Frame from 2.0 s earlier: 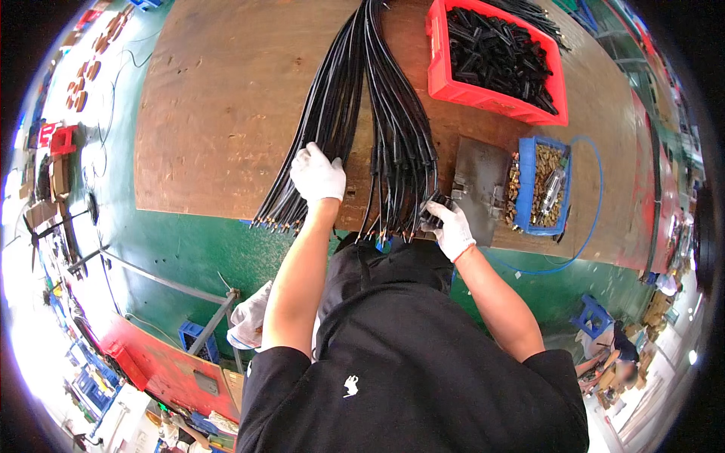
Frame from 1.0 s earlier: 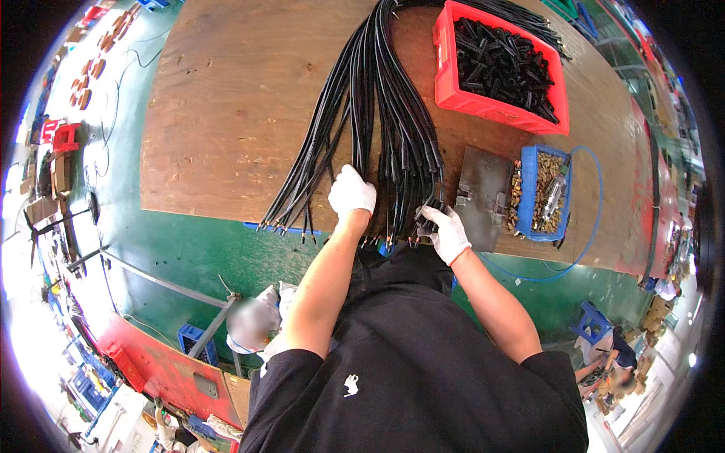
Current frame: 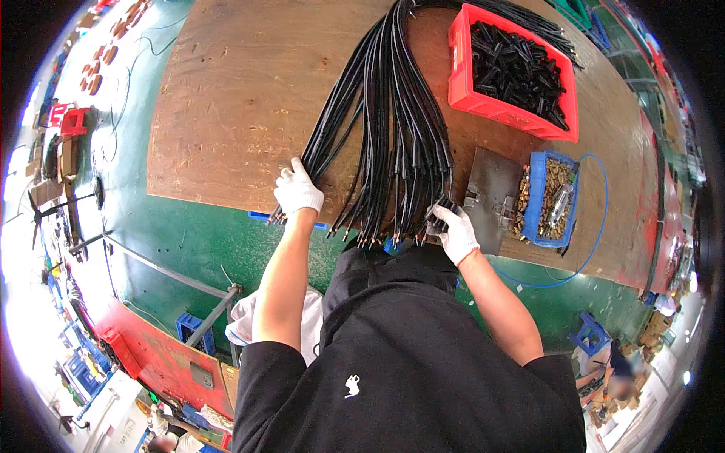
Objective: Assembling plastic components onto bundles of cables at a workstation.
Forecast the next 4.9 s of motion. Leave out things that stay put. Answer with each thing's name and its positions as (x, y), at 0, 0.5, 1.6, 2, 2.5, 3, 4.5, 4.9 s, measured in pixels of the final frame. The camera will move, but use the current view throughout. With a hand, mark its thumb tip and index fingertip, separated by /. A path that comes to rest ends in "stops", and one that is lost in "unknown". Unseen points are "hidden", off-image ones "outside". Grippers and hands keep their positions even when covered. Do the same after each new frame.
handful of black plastic sleeves: (441, 215) (439, 222) (443, 212) (435, 224) (402, 230) (392, 253) (396, 245) (395, 170)
left hand: (306, 188)/(293, 161) (332, 172)/(329, 163) (356, 178)/(345, 167) (350, 177)/(342, 171) (372, 188)/(378, 187) (377, 190)/(377, 188) (383, 191)/(381, 185) (370, 185)/(370, 186)
right hand: (437, 207)/(435, 204) (435, 211)/(433, 209) (439, 206)/(436, 203) (432, 215)/(430, 212) (394, 231)/(391, 222) (387, 263)/(380, 250) (387, 252)/(393, 240) (387, 167)/(391, 171)

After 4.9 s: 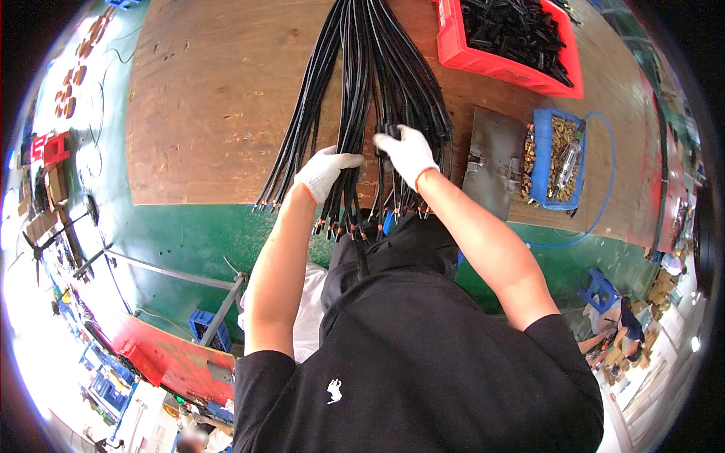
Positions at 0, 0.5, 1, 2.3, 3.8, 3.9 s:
handful of black plastic sleeves: (387, 138) (400, 210) (394, 238) (394, 243) (384, 245) (384, 243)
right hand: (377, 137)/(383, 139) (386, 214)/(384, 201) (381, 253)/(378, 234) (381, 243)/(382, 240) (368, 230)/(366, 232) (369, 229)/(367, 231)

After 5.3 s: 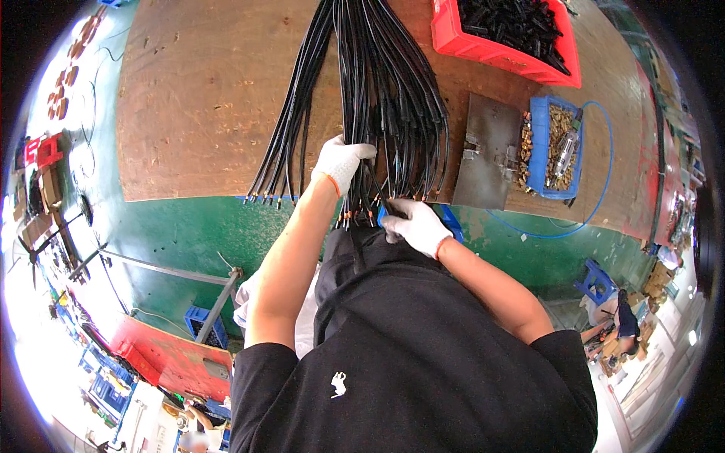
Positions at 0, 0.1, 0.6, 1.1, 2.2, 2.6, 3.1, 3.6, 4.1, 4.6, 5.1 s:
bundle of black cables: (360, 62) (361, 61) (354, 56) (354, 46) (334, 48) (334, 48) (336, 49) (335, 50) (342, 49) (362, 40) (362, 41)
handful of black plastic sleeves: (393, 220) (388, 208) (364, 116) hidden hidden hidden hidden hidden hidden hidden hidden
handful of black plastic sleeves: hidden hidden hidden hidden (487, 10) (534, 32) (532, 35) (499, 19) (535, 27) (502, 81) (381, 167)
left hand: (373, 150)/(371, 144) (373, 149)/(370, 145) (348, 151)/(346, 149) (350, 152)/(343, 145) (340, 161)/(334, 152) (340, 160)/(335, 152) (341, 161)/(336, 154) (339, 159)/(334, 152) (342, 158)/(337, 150) (361, 142)/(359, 146) (361, 145)/(364, 140)
right hand: (385, 223)/(381, 214) (379, 212)/(374, 202) (355, 120)/(363, 113) (412, 159)/(409, 158) (489, 24)/outside (525, 27)/(533, 23) (522, 20)/(533, 28) (490, 23)/(502, 13) (527, 24)/(528, 13) (500, 81)/(485, 56) (375, 187)/(368, 148)

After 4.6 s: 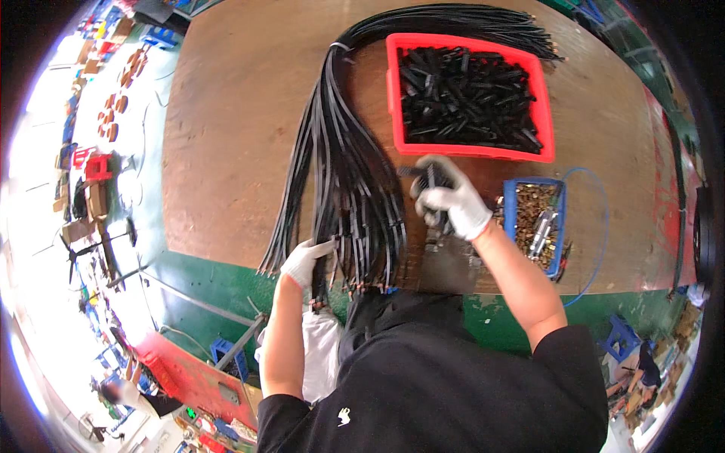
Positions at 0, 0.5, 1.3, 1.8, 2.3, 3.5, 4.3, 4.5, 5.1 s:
bundle of black cables: (333, 152) (330, 156) (326, 154) (329, 161) (333, 161) (324, 169) stops
handful of black plastic sleeves: (433, 190) (345, 265) (350, 247) (365, 284) (376, 311) (351, 219) (368, 312) (368, 312) (352, 235)
right hand: (426, 194)/(420, 165) (337, 282)/(339, 247) (339, 259)/(347, 239) (353, 293)/(358, 273) (368, 325)/(372, 302) (336, 228)/(349, 218) (357, 326)/(366, 304) (355, 325)/(365, 303) (337, 239)/(354, 225)

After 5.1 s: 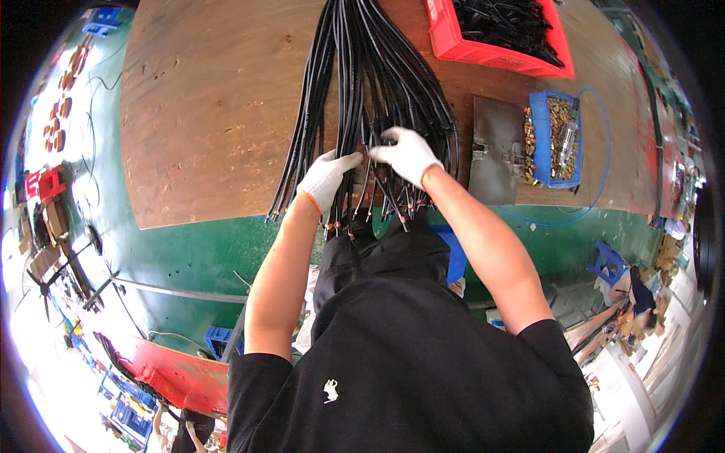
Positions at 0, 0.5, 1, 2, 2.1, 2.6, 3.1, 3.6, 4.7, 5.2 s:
handful of black plastic sleeves: (387, 148) (383, 144) (393, 150) (423, 223) (424, 228) (422, 235) (419, 222) (390, 180) (393, 160) (423, 221)
left hand: (360, 155)/(362, 156) (377, 163)/(374, 158) (367, 166)/(366, 163) (379, 173)/(380, 164) (380, 171)/(380, 162) (386, 168)/(384, 161) (390, 174)/(384, 163) (374, 170)/(372, 165) (371, 168)/(375, 163) (382, 166)/(381, 166)
right hand: (373, 152)/(384, 138) (364, 135)/(376, 138) (378, 149)/(390, 138) (419, 234)/(412, 214) (420, 240)/(412, 218) (419, 251)/(413, 227) (415, 237)/(415, 226) (381, 189)/(381, 182) (382, 158)/(379, 155) (416, 232)/(415, 212)

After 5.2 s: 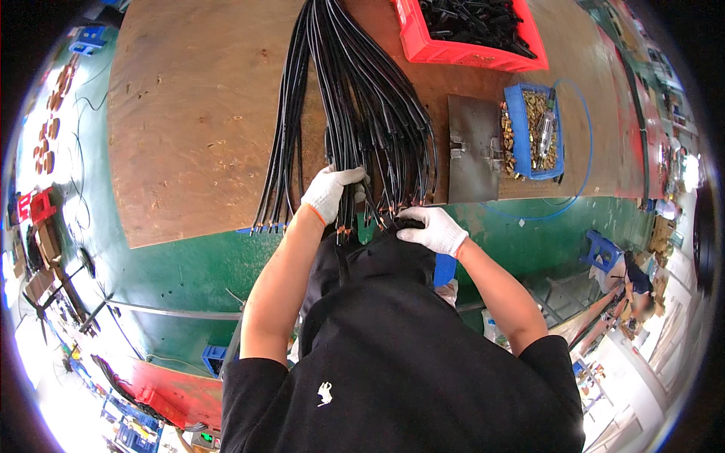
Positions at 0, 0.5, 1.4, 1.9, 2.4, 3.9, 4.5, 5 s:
handful of black plastic sleeves: (408, 223) (412, 233) (373, 150) (374, 152) (381, 181) (411, 228) (377, 180) (386, 174)
right hand: (401, 234)/(399, 215) (405, 247)/(403, 226) (362, 147)/(367, 145) (366, 146)/(373, 136) (372, 193)/(374, 181) (402, 233)/(407, 215) (365, 185)/(372, 177) (383, 173)/(377, 166)

